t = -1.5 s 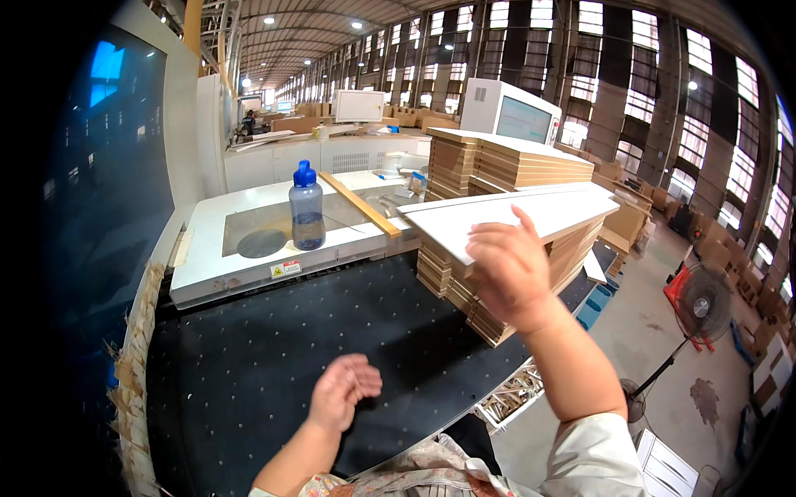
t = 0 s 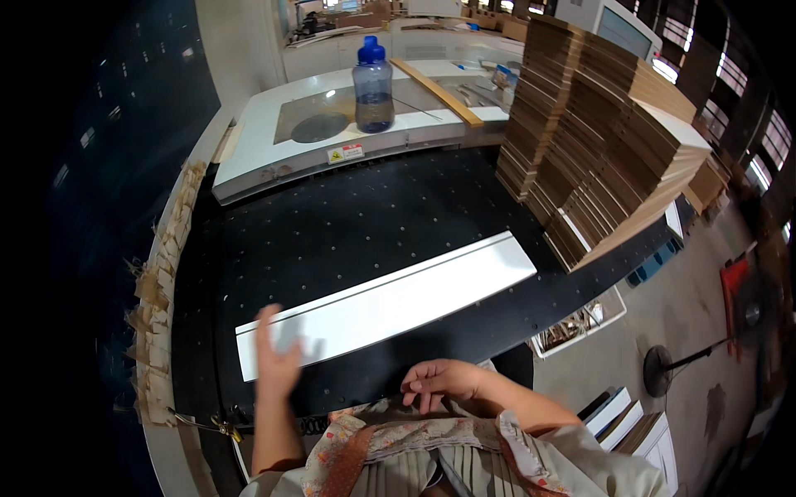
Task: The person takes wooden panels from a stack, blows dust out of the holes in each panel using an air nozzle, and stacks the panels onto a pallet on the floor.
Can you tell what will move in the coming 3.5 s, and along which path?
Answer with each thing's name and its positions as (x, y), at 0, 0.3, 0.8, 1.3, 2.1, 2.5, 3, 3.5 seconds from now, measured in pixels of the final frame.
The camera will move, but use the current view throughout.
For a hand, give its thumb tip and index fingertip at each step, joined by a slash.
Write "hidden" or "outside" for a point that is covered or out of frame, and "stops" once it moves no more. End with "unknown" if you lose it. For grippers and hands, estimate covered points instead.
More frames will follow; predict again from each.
long white grooved wooden panel: (392, 304) (383, 307) (418, 283) (402, 281) (339, 293) (343, 292) (349, 290) (349, 290)
left hand: (297, 343)/(274, 309) (382, 353)/(366, 298) (361, 332)/(358, 291) (382, 328)/(380, 290) (475, 347)/(460, 342) stops
right hand: (413, 385)/(408, 392) (427, 398)/(418, 401) (411, 310)/(393, 311) (373, 298)/(364, 294) (372, 287)/(356, 286) stops

